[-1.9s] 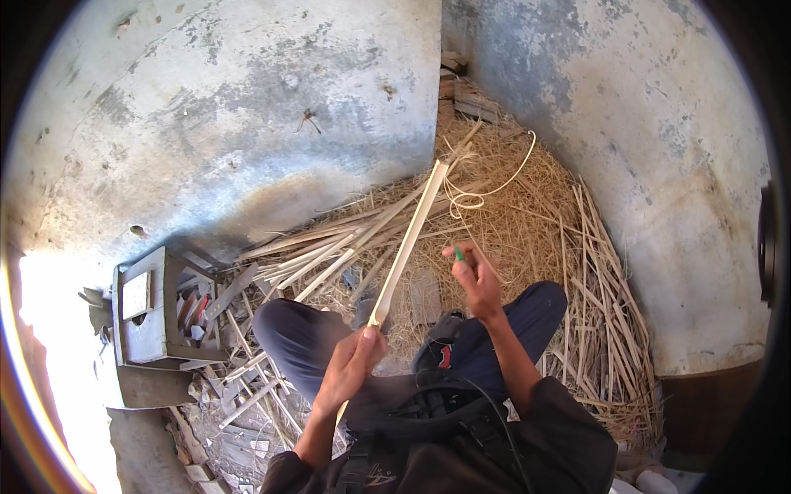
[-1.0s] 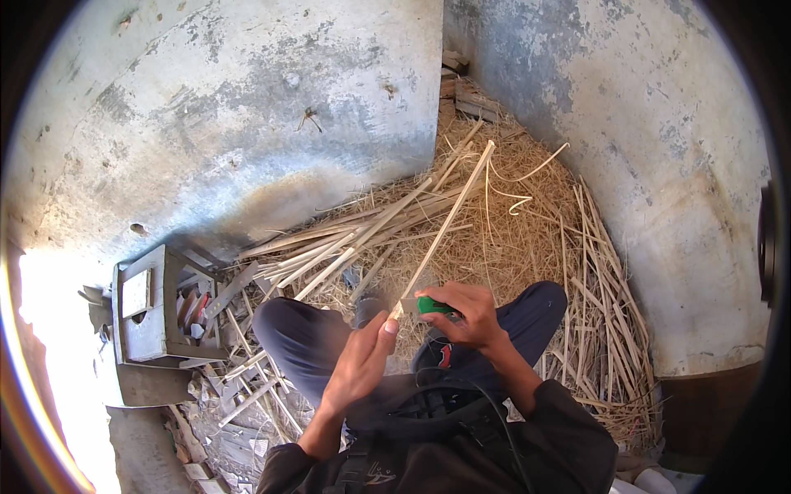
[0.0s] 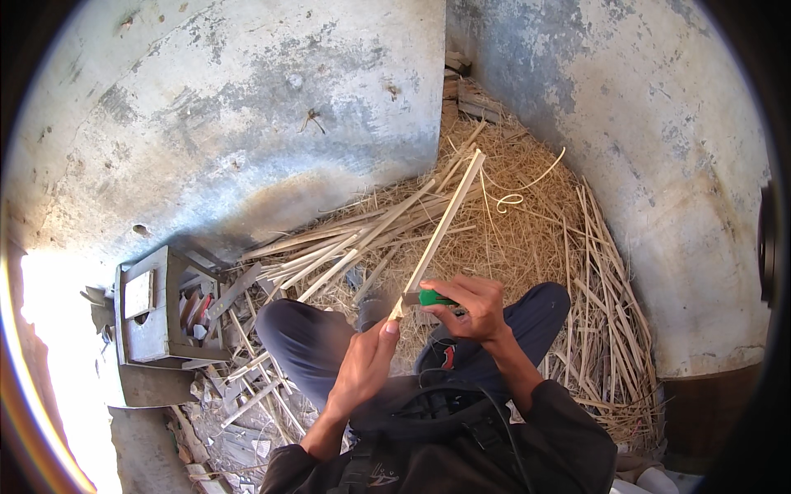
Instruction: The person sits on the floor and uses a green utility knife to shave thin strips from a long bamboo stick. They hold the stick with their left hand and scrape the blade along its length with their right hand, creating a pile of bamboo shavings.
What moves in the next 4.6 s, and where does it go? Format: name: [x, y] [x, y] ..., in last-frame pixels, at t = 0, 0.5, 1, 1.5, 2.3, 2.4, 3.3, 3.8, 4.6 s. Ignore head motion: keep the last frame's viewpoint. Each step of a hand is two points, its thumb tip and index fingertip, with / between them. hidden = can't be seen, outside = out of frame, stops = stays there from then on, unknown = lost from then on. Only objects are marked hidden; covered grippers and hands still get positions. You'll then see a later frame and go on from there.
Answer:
long bamboo stick: [430, 252] [431, 252] [430, 265] [427, 279] [419, 266] [422, 259] [436, 251] [436, 251] [418, 270]
green utility knife: [431, 298] [434, 295] [459, 269] [480, 240] [470, 253] [458, 264] [434, 301] [438, 294] [480, 255]
left hand: [392, 322]/[394, 340] [392, 324]/[393, 343] [393, 331]/[394, 350] [389, 343]/[388, 359] [380, 328]/[378, 345] [380, 323]/[379, 339] [394, 323]/[396, 337] [392, 321]/[396, 337] [378, 335]/[378, 352]
right hand: [423, 307]/[426, 283] [427, 304]/[431, 281] [445, 277]/[451, 255] [466, 240]/[473, 225] [473, 244]/[453, 245] [460, 265]/[448, 259] [421, 314]/[428, 287] [422, 305]/[432, 280] [470, 254]/[470, 250]

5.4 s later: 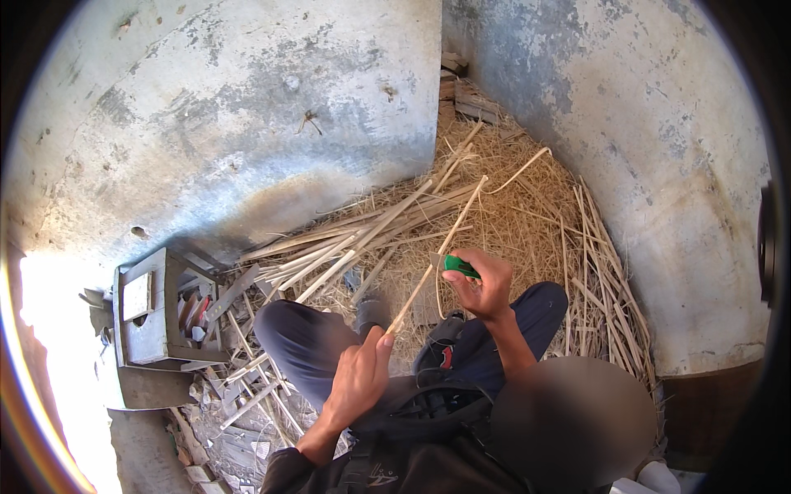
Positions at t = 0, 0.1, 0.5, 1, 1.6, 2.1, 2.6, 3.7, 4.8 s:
long bamboo stick: [429, 269] [429, 269] [433, 281] [421, 265] [431, 254] [427, 251] [425, 257] [411, 259] [427, 246]
green utility knife: [457, 266] [462, 258] [498, 222] [460, 253] [432, 307] [428, 300] [441, 276] [522, 221] [424, 303]
left hand: [387, 338]/[384, 346] [388, 338]/[385, 347] [391, 350]/[387, 356] [383, 333]/[378, 343] [393, 330]/[381, 336] [390, 328]/[377, 334] [387, 332]/[377, 340] [365, 322]/[370, 355] [384, 324]/[385, 340]
right hand: [440, 272]/[453, 255] [445, 264]/[458, 248] [487, 220]/[490, 218] [457, 258]/[451, 258] [415, 319]/[424, 297] [416, 311]/[427, 289] [432, 285]/[443, 267] [515, 219]/[517, 211] [414, 316]/[420, 291]

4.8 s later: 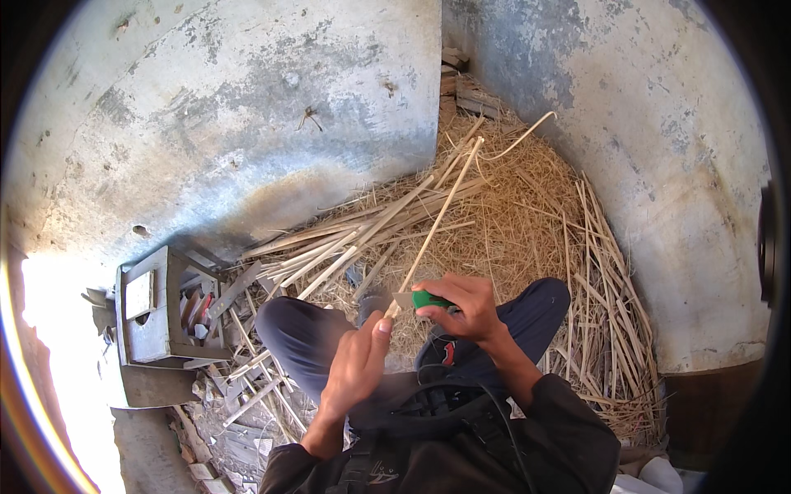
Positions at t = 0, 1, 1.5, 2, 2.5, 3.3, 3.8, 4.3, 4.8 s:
long bamboo stick: [428, 242] [425, 244] [427, 248] [423, 268] [419, 279] [426, 251] [435, 251] [428, 250] [432, 268]
green utility knife: [425, 299] [431, 291] [436, 285] [469, 244] [484, 223] [435, 296] [432, 301] [432, 295] [490, 238]
left hand: [385, 320]/[386, 336] [389, 321]/[388, 334] [389, 325]/[388, 336] [388, 341]/[387, 347] [384, 347]/[383, 353] [388, 324]/[377, 337] [395, 328]/[383, 338] [393, 327]/[379, 333] [393, 335]/[379, 342]
right hand: [415, 312]/[421, 288] [420, 301]/[427, 277] [430, 287]/[438, 267] [461, 243]/[467, 229] [474, 218]/[474, 218] [418, 309]/[426, 285] [417, 315]/[424, 290] [418, 307]/[428, 285] [467, 244]/[475, 229]

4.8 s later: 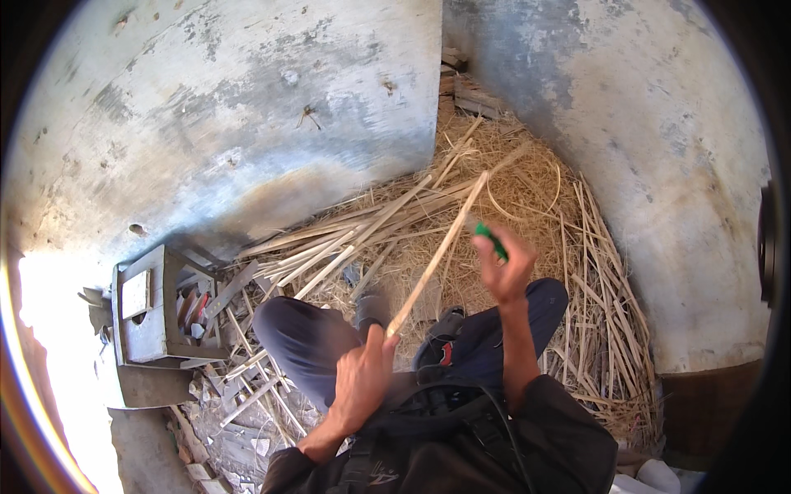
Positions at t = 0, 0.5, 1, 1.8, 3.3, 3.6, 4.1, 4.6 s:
long bamboo stick: [431, 268] [438, 292] [405, 256] [422, 249] [416, 272] [416, 272] [413, 275] [410, 275]
green utility knife: [489, 238] [529, 195] [500, 223] [429, 286] [473, 237] [471, 238] [469, 238] [480, 221]
left hand: [392, 335]/[378, 341] [396, 359]/[387, 358] [363, 311]/[369, 346] [380, 313]/[394, 346] [379, 337]/[379, 363] [378, 334]/[378, 364] [377, 335]/[375, 365] [372, 335]/[371, 364]
right hand: [467, 244]/[475, 229] [525, 198]/[516, 200] [501, 227]/[499, 231] [417, 300]/[423, 276] [462, 240]/[467, 218] [458, 240]/[463, 219] [456, 242]/[461, 222] [468, 222]/[467, 210]

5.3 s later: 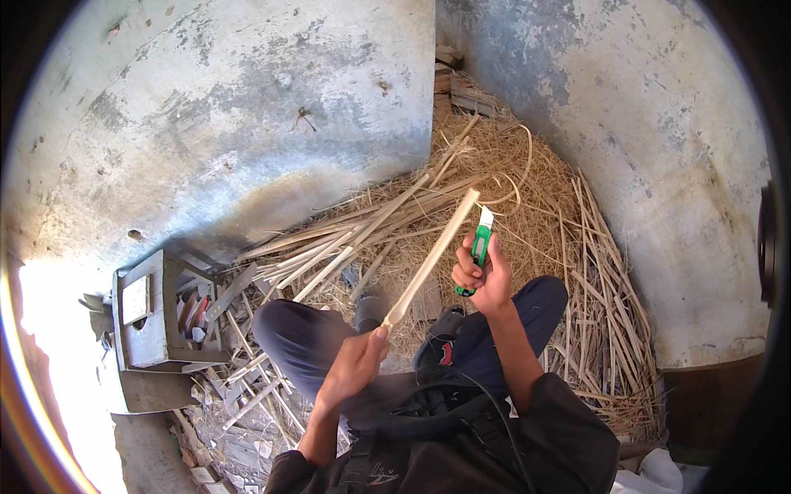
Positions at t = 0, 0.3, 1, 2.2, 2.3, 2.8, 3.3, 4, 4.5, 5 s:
long bamboo stick: [424, 270] [410, 263] [422, 249] [410, 250] [411, 249] [426, 278] [401, 257] [419, 257] [431, 254] [423, 253]
green utility knife: [478, 248] [464, 252] [428, 295] [427, 281] [426, 282] [493, 219] [442, 276] [433, 288] stops
left hand: [380, 328]/[378, 360] [372, 321]/[374, 351] [377, 314]/[383, 349] [370, 312]/[378, 352] [369, 313]/[376, 353] [372, 335]/[375, 368] [361, 320]/[366, 353] [377, 323]/[382, 342] [381, 324]/[386, 348] [378, 324]/[382, 351]
right hand: [495, 236]/[462, 245] [466, 258]/[450, 256] [412, 308]/[416, 285] [414, 290]/[420, 270] [414, 291]/[420, 270] [478, 224]/[482, 214] [432, 281]/[435, 265] [420, 298]/[426, 277] stops

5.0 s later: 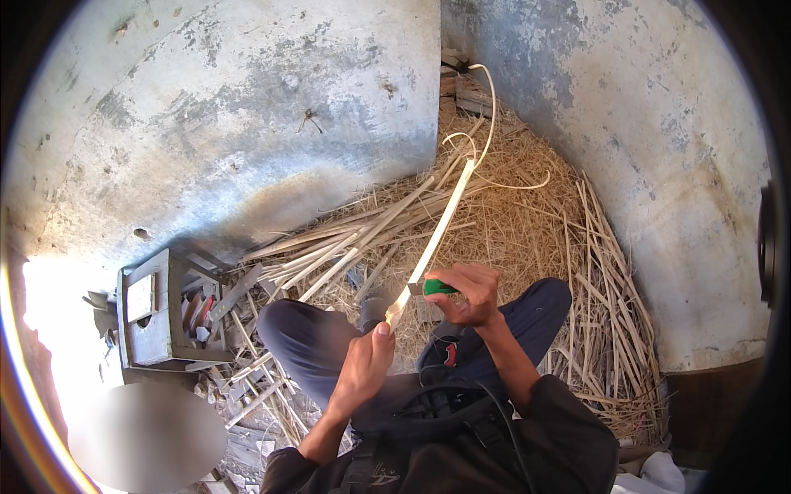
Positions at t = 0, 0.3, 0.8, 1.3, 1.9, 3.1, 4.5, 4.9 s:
long bamboo stick: [428, 253] [427, 253] [425, 253] [421, 256] [421, 270] [420, 259] [432, 259] [429, 281]
green utility knife: [435, 288] [434, 285] [434, 285] [433, 284] [470, 234] [445, 277] [441, 283] [489, 236]
left hand: [382, 323]/[386, 351] [383, 323]/[385, 351] [382, 321]/[384, 352] [378, 323]/[381, 354] [376, 337]/[380, 367] [380, 320]/[382, 335] [384, 325]/[385, 356] [383, 337]/[382, 369]
right hand: [420, 296]/[430, 277] [421, 294]/[431, 274] [421, 293]/[430, 273] [419, 290]/[429, 271] [456, 235]/[465, 220] [432, 280]/[431, 268] [426, 290]/[437, 272] [474, 232]/[479, 224]

